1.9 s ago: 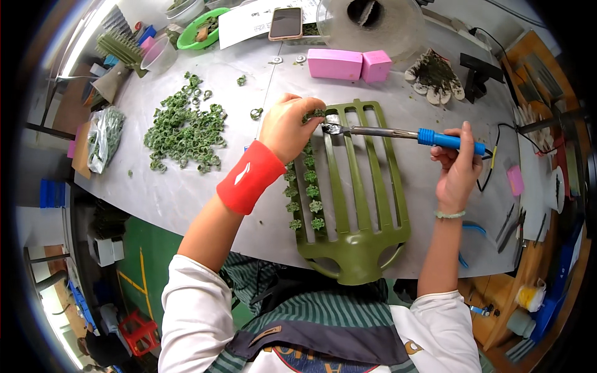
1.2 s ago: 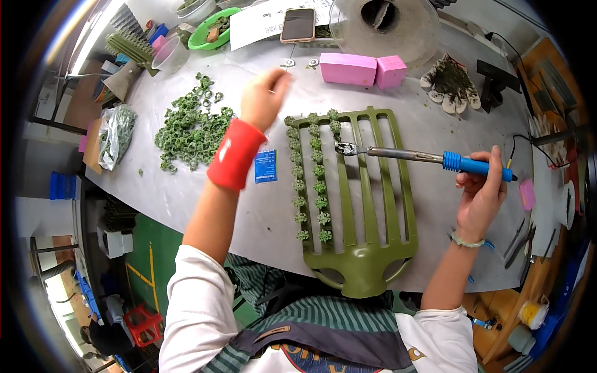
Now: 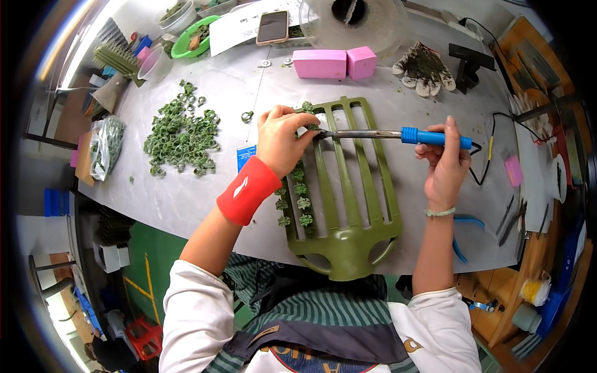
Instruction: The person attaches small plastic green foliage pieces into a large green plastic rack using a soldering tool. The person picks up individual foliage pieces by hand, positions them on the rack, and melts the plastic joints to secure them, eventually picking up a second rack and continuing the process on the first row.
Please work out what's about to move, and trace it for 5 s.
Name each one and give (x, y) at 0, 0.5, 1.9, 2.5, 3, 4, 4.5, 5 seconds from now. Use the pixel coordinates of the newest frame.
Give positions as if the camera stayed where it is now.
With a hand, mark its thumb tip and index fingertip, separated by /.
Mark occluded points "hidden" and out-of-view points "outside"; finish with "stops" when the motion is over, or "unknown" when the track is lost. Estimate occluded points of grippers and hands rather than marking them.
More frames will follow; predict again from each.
blue-handled soldering iron: (394, 135) (406, 148) (403, 149) (411, 157) (410, 159) (414, 173) (422, 175) (406, 169)
small green foliage piece: (246, 117) hidden (309, 141) (314, 142) stops
small green foliage piece: hidden hidden hidden (215, 142) (307, 153) (318, 156) stops
small green foliage piece: hidden hidden hidden hidden (216, 144) (222, 144) (286, 167) (319, 168)
left hand: (313, 134)/(316, 123) (267, 99)/(260, 102) (311, 146)/(312, 134) (223, 143)/(214, 139) (310, 158)/(313, 144) (223, 138)/(217, 136) (289, 172)/(294, 159) (320, 173)/(324, 161)
right hand: (454, 122)/(435, 131) (476, 131)/(455, 141) (467, 135)/(447, 143) (483, 139)/(463, 150) (478, 144)/(458, 153) (488, 150)/(467, 163) (495, 158)/(474, 168) (471, 151)/(451, 161)

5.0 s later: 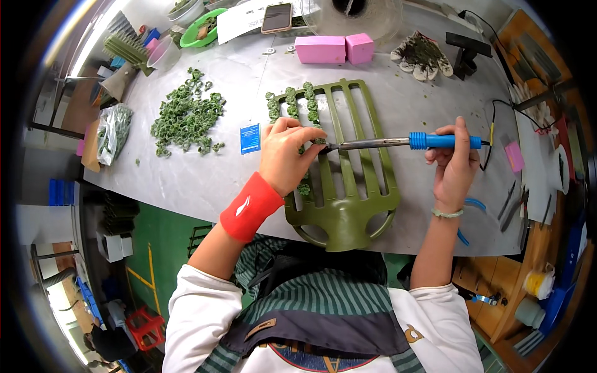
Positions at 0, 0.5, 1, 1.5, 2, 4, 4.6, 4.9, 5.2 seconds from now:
blue-handled soldering iron: (401, 142) (414, 155) (417, 157) (408, 154) (421, 164) (417, 176) (422, 176) (415, 173) (410, 170)
small green foliage piece: (217, 147) (217, 147) (230, 141) (319, 156) stops
small green foliage piece: hidden hidden hidden hidden hidden hidden (286, 171) (323, 177) (324, 179)
left hand: (319, 148)/(322, 136) (242, 117)/(238, 119) (242, 143)/(239, 131) (320, 162)/(323, 149) (318, 155)/(318, 141) (208, 136)/(204, 131) (283, 188)/(287, 175) (322, 190)/(325, 177) (323, 188)/(327, 177)
right hand: (464, 123)/(445, 134) (488, 130)/(468, 145) (490, 133)/(470, 147) (473, 133)/(455, 143) (493, 138)/(473, 152) (492, 142)/(473, 157) (497, 147)/(479, 160) (482, 146)/(466, 158) (475, 143)/(455, 156)

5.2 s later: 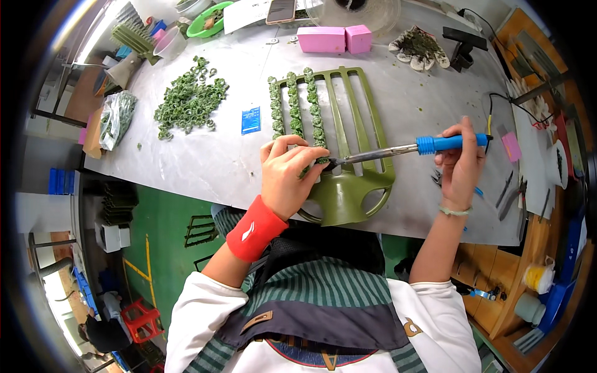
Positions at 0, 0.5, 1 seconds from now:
blue-handled soldering iron: (407, 148) (438, 148) (431, 124)
left hand: (321, 165)/(324, 153) (341, 211)/(344, 184) (235, 139)/(235, 135)
right hand: (469, 121)/(450, 135) (510, 134)/(489, 143) (503, 121)/(486, 127)

